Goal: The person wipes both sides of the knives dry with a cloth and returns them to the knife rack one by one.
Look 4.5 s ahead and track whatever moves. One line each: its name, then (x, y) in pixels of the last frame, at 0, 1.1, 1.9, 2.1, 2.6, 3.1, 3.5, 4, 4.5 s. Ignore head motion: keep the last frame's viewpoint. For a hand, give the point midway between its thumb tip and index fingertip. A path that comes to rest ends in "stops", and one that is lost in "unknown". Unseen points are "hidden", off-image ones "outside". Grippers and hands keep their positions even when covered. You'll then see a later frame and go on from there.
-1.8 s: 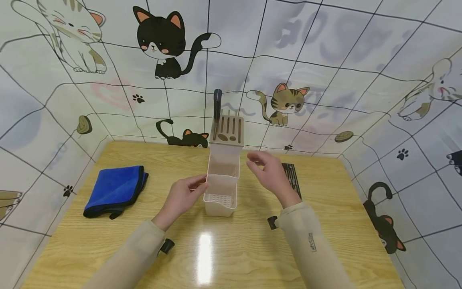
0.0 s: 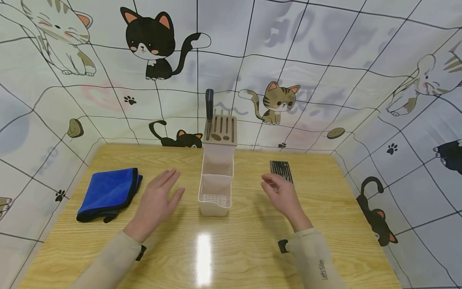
black patterned cleaver: (284, 178) (284, 178) (284, 178) (284, 178) (284, 178) (281, 186) stops
left hand: (184, 180) (148, 183) (128, 187) (125, 189) (123, 193) (125, 196) (126, 196) (127, 199) (126, 201)
right hand: (265, 180) (281, 185) (293, 194) (294, 197) (296, 204) (298, 207) (299, 213) (299, 216) (293, 216)

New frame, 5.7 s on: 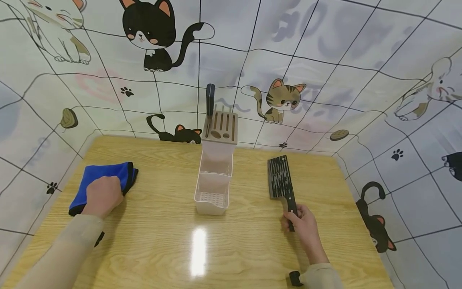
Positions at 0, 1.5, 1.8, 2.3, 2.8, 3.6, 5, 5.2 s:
blue cloth with black trim: (104, 185) (109, 178) (112, 176) (120, 175) (134, 171) (160, 169) (170, 166) (170, 166)
black patterned cleaver: (282, 187) (268, 182) (267, 182) (266, 178) (256, 173) (257, 173) (249, 169) (243, 169)
left hand: (116, 196) (118, 186) (116, 182) (121, 178) (135, 172) (161, 171) (170, 170) (171, 170)
right hand: (291, 209) (283, 205) (281, 205) (273, 204) (263, 199) (263, 199) (256, 201) (251, 202)

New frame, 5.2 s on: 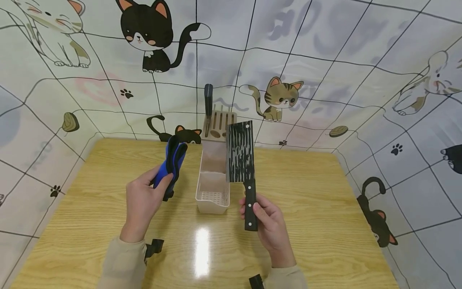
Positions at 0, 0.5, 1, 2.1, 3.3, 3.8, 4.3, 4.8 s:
blue cloth with black trim: (170, 166) (174, 166) (178, 162) (193, 164) (202, 171) (198, 165) (201, 169) (203, 171)
black patterned cleaver: (243, 168) (234, 168) (226, 169) (209, 181) (212, 175) (208, 178) (210, 174) (211, 174)
left hand: (172, 170) (176, 172) (181, 169) (195, 176) (215, 185) (210, 179) (213, 185) (215, 186)
right hand: (251, 200) (245, 201) (237, 201) (222, 207) (222, 205) (221, 208) (221, 204) (222, 204)

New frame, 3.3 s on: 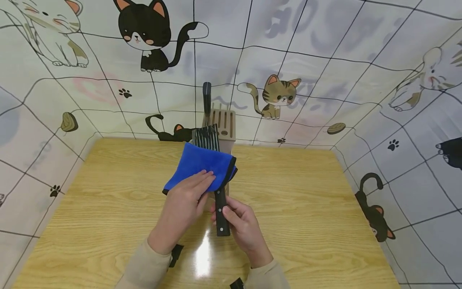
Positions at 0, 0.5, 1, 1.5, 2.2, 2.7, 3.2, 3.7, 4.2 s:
blue cloth with black trim: (201, 169) (197, 163) (200, 167) (202, 169) (194, 159) (191, 155) (191, 151) (184, 142) (179, 133)
black patterned cleaver: (211, 173) (207, 176) (210, 172) (210, 171) (204, 177) (204, 178) (203, 177) (198, 179) (196, 181)
left hand: (214, 183) (210, 177) (212, 182) (214, 184) (206, 172) (205, 169) (205, 164) (198, 153) (192, 143)
right hand: (221, 203) (220, 205) (220, 201) (221, 201) (217, 206) (217, 206) (215, 206) (214, 209) (214, 212)

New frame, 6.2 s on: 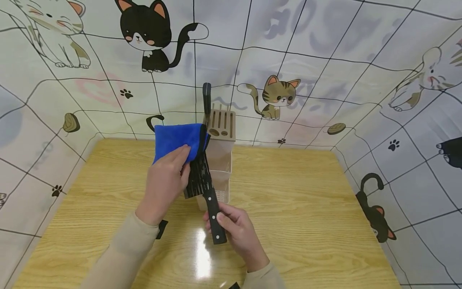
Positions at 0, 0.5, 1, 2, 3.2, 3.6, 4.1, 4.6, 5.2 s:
blue cloth with black trim: (180, 145) (186, 150) (198, 157) (197, 153) (198, 159) (198, 160) (200, 165) (202, 169) (207, 175)
black patterned cleaver: (198, 180) (200, 180) (203, 179) (206, 179) (205, 179) (205, 180) (207, 177) (207, 176) (210, 173)
left hand: (193, 155) (199, 160) (211, 168) (210, 164) (205, 172) (205, 174) (208, 176) (209, 181) (213, 187)
right hand: (214, 210) (214, 210) (214, 208) (216, 208) (217, 207) (217, 207) (219, 205) stops

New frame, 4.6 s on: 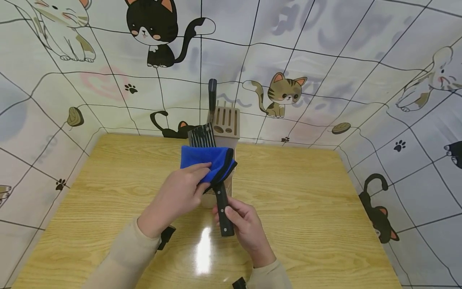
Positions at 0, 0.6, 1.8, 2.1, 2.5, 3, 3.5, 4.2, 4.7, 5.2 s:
blue cloth with black trim: (206, 166) (212, 172) (195, 143) (191, 136) (189, 134) (196, 146) (205, 162) (215, 178) (217, 187) (216, 196)
black patterned cleaver: (212, 173) (214, 171) (206, 177) (205, 178) (205, 178) (209, 176) (214, 172) (217, 159) (217, 162) (217, 163)
left hand: (213, 178) (218, 185) (199, 154) (196, 147) (194, 148) (204, 158) (211, 175) (220, 195) (222, 205) (221, 218)

